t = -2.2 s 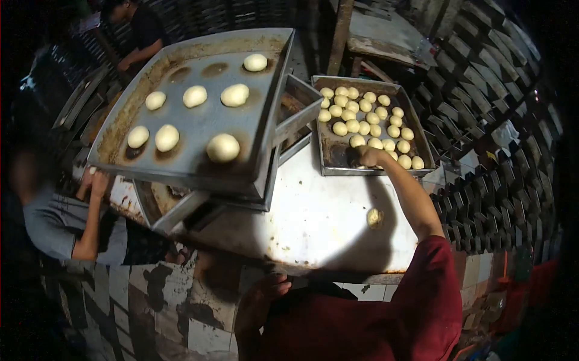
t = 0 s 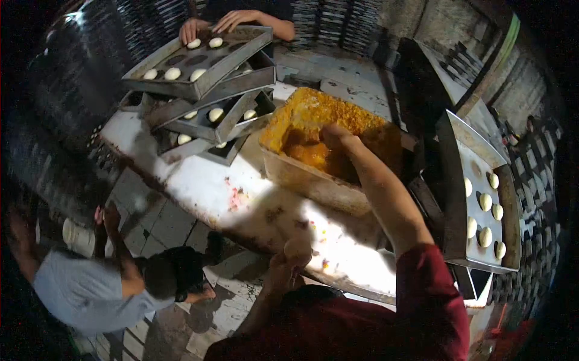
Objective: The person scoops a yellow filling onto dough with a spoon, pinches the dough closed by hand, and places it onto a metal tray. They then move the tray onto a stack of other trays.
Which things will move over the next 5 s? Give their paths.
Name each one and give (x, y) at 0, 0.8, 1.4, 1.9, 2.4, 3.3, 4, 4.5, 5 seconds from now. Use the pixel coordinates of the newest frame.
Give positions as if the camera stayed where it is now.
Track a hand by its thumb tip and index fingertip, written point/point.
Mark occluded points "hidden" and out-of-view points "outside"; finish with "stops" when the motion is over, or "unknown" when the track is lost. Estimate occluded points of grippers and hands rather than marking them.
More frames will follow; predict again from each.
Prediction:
metal spoon: hidden (344, 177) (349, 255) (352, 260) stops
pale dough ball: (298, 248) (299, 192) (340, 260) (357, 333) outside (474, 347) (481, 322) (541, 264) (478, 168)
left hand: (306, 261)/(300, 245) (280, 186)/(299, 182) (332, 271)/(329, 240) (352, 342)/(353, 329) outside (472, 344)/(475, 339) (480, 321)/(483, 315) (479, 308)/(482, 303) (474, 306)/(473, 297)
right hand: (325, 136)/(326, 136) (363, 188)/(359, 178) (366, 265)/(364, 258) (355, 324)/(351, 322) outside (474, 348)/(479, 345) (481, 324)/(486, 318) (537, 270)/(541, 255) (508, 145)/(500, 144)

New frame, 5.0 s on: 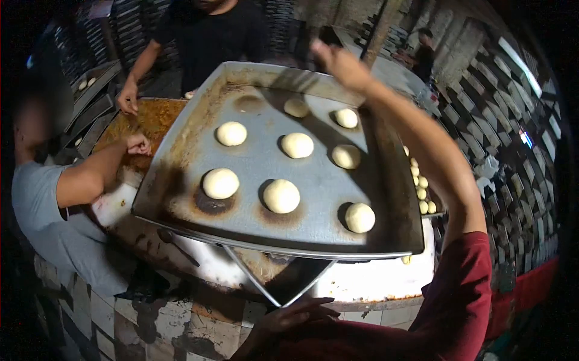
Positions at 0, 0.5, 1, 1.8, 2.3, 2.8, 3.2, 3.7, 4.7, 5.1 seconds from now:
metal spoon: (176, 245) (176, 245) (176, 245) (176, 245) (144, 247) (125, 192) (117, 152) (126, 197) (179, 245) (179, 245)
pale dough ball: hidden (395, 192) (391, 280) outside (153, 288) (106, 229) (112, 218) (89, 192) (157, 340) outside
left hand: (310, 316)/(328, 299) (346, 317)/(348, 305) (335, 337)/(345, 323) outside (160, 292)/(156, 282) (105, 233)/(112, 226) (106, 216)/(117, 215) (78, 195)/(90, 186) (158, 343)/(160, 335) outside
right hand: (314, 50)/(325, 61) (396, 196)/(397, 194) (384, 288)/(394, 275) (182, 316)/(187, 311) (151, 263)/(153, 261) (149, 155)/(153, 155) (113, 146)/(118, 146) (123, 206)/(121, 201) (142, 326)/(145, 324) outside

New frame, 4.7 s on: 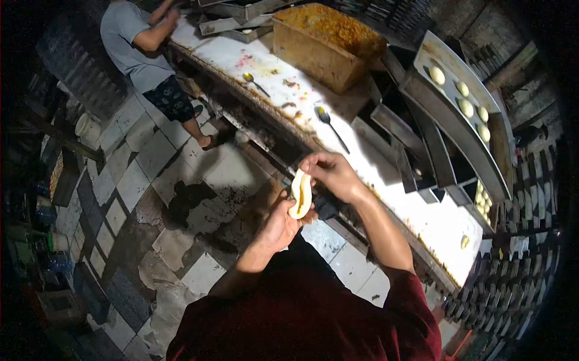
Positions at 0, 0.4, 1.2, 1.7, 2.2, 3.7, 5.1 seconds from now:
pale dough ball: (300, 194) (337, 234) (401, 278) (388, 265) (416, 255) hidden (437, 61)
left hand: (294, 200)/(303, 191) (335, 249)/(345, 241) (427, 296)/(430, 286) (415, 281)/(416, 268) (444, 260)/(446, 253) (448, 191)/(458, 191) (323, 157)/(350, 148)
right hand: (304, 168)/(302, 169) (356, 258)/(360, 251) (430, 310)/(435, 304) (416, 298)/(423, 292) (439, 284)/(447, 279) (479, 29)/(483, 25) (406, 108)/(400, 117)

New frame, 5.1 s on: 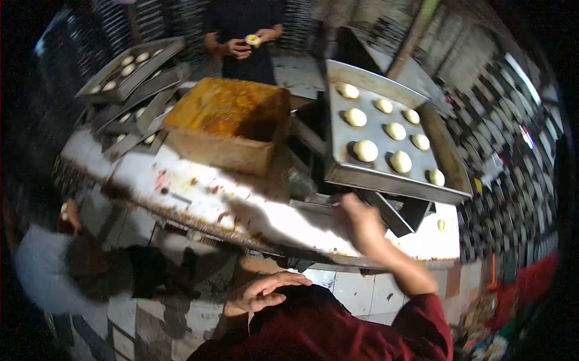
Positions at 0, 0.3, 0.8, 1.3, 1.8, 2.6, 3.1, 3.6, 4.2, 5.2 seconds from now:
metal spoon: hidden hidden (422, 85) (473, 164) (488, 206) hidden hidden (450, 291) hidden (446, 276)
square metal baking tray with dark round marks: hidden hidden hidden hidden (436, 234) (436, 234) (434, 231) (461, 233) (504, 255) (440, 127)
left hand: (285, 301)/(303, 277) (301, 288)/(321, 269) (367, 280)/(373, 260) (400, 308)/(398, 292) (439, 298)/(438, 291) (441, 260)/(438, 262) (414, 246)/(414, 248) (439, 261)/(438, 259) (485, 289)/(482, 281) (449, 137)/(435, 128)
right hand: (340, 207)/(337, 213) (501, 90)/(494, 79) (447, 110)/(443, 102) (439, 124)/(434, 119) (489, 220)/(487, 218) (410, 331)/(411, 332) (430, 308)/(431, 309) (451, 278)/(452, 278) (452, 285)/(452, 284) (441, 281)/(439, 282)

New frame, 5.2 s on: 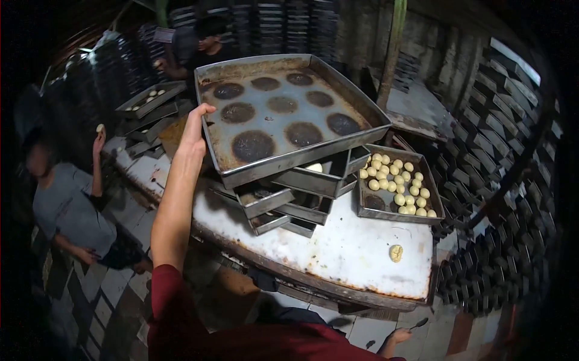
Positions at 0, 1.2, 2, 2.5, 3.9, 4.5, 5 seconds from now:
metal spoon: (417, 325) outside (411, 358) (456, 307) (187, 262) (178, 250) (181, 191)
pale dough ball: hidden hidden (401, 212) (341, 280) (188, 300) (185, 296) (186, 248)
square metal baking tray with dark round marks: (283, 110) (277, 120) stops
left hand: (214, 105)/(225, 106) (207, 207)/(203, 203) (404, 211)/(396, 206) (330, 285)/(339, 276) (188, 296)/(187, 291) (186, 298)/(189, 292) (178, 250)/(188, 245)
right hand: (408, 330)/(407, 331) outside (409, 358)/(405, 360) (446, 317)/(442, 317) (197, 278)/(200, 279) (180, 270)/(184, 269) (187, 208)/(189, 206)

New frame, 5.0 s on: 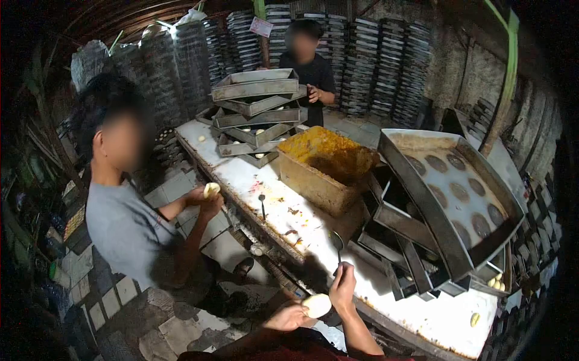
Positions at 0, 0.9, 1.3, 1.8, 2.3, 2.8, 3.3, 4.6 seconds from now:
metal spoon: (338, 246) (319, 189) (313, 174) (305, 142) (311, 184) (342, 244) (336, 275) hidden
pale dough ball: (316, 306) (277, 206) (269, 208) (278, 177) (291, 154) (304, 223) (293, 314) outside
left hand: (306, 309)/(316, 301) (276, 207)/(279, 209) (268, 206)/(272, 211) (269, 171)/(280, 175) (276, 148)/(290, 148) (291, 220)/(304, 206) (283, 311)/(288, 292) outside
right hand: (341, 268)/(341, 265) (340, 164)/(342, 165) (312, 172)/(318, 175) (314, 140)/(315, 143) (313, 192)/(315, 190) (347, 261)/(350, 257) (299, 300)/(298, 299) outside

